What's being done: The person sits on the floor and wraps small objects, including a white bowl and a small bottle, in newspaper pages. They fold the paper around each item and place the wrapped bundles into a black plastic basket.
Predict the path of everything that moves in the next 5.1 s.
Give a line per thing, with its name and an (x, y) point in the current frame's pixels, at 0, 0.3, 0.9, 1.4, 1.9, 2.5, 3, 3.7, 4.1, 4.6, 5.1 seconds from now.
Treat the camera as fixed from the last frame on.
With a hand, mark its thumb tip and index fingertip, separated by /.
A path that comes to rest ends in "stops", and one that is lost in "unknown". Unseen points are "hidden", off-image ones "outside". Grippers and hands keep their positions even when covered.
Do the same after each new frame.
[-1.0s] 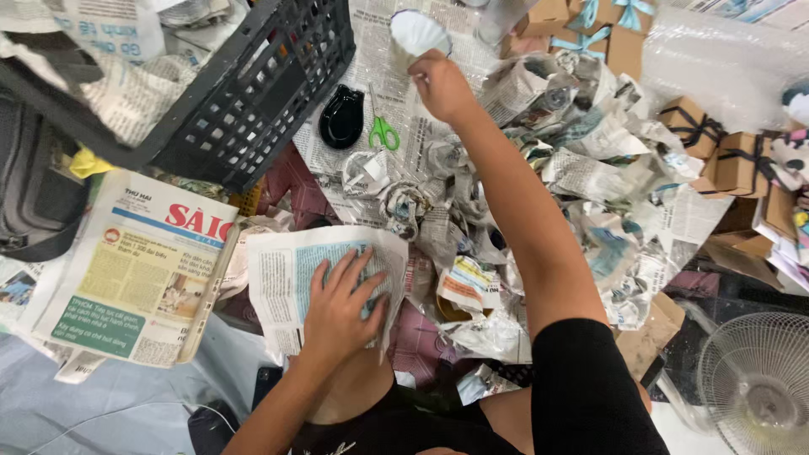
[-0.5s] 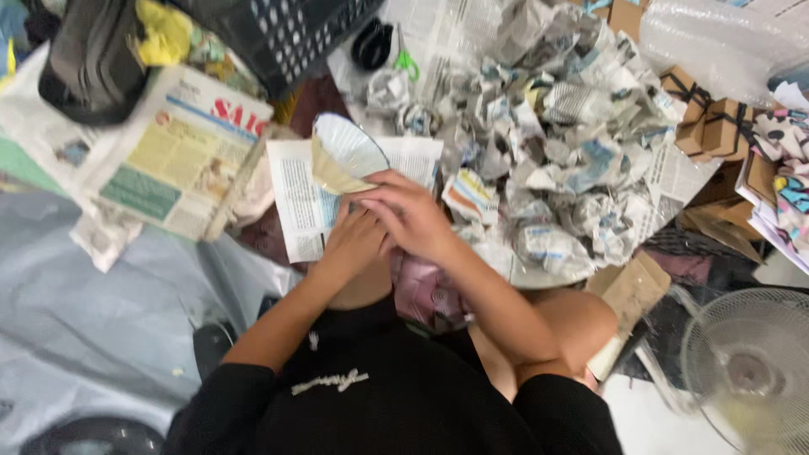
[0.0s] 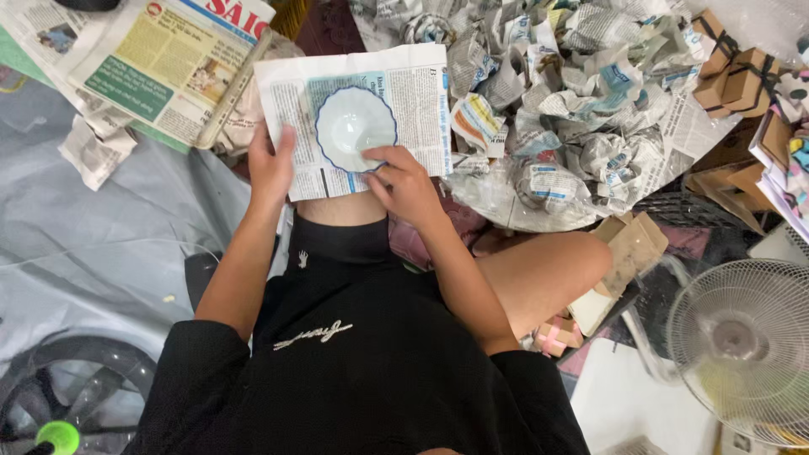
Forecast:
white bowl with blue scalloped rim: (355, 129) (367, 129) (359, 162) (361, 161) (361, 176) (358, 168) (357, 178) hidden hidden hidden hidden
newspaper sheet with blue text panel: (354, 123) (351, 150) (376, 164) (386, 157) (357, 166) (355, 171) (353, 179) (367, 172) (369, 168) (369, 159) (366, 161)
left hand: (292, 130)/(287, 117) (301, 153)/(300, 143) (334, 183)/(333, 169) (348, 178)/(340, 162) (351, 182)/(352, 165) (369, 138)/(369, 117) (371, 142)/(371, 128) (374, 139)/(369, 129) (368, 131)/(364, 120) (364, 128)/(361, 121) (354, 145)/(356, 123)
right hand: (369, 181)/(377, 181) (374, 184)/(389, 184) (369, 213)/(378, 208) (422, 132)/(422, 119) (375, 185)/(367, 159) (376, 198)/(395, 146) (393, 188)/(394, 169) (326, 242)/(353, 182) (355, 223)/(351, 210) (364, 200)/(375, 204) (377, 184)/(392, 186)

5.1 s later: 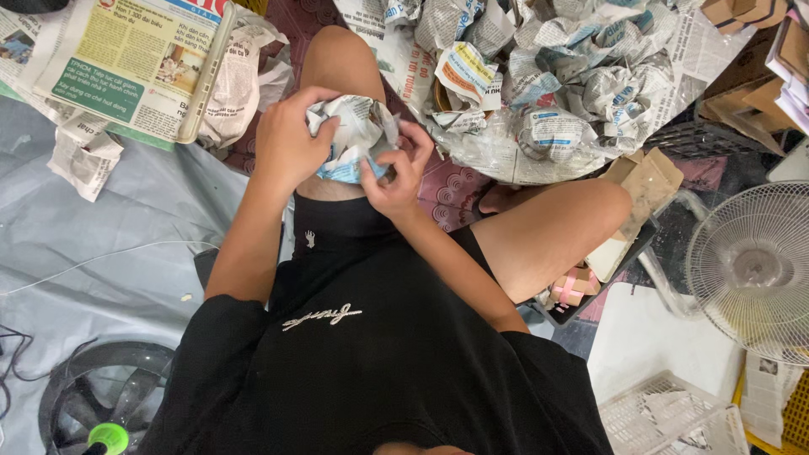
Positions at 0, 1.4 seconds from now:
newspaper sheet with blue text panel: (351, 136) outside
left hand: (337, 120)/(336, 96) outside
right hand: (366, 160)/(382, 161) (445, 131)/(456, 113)

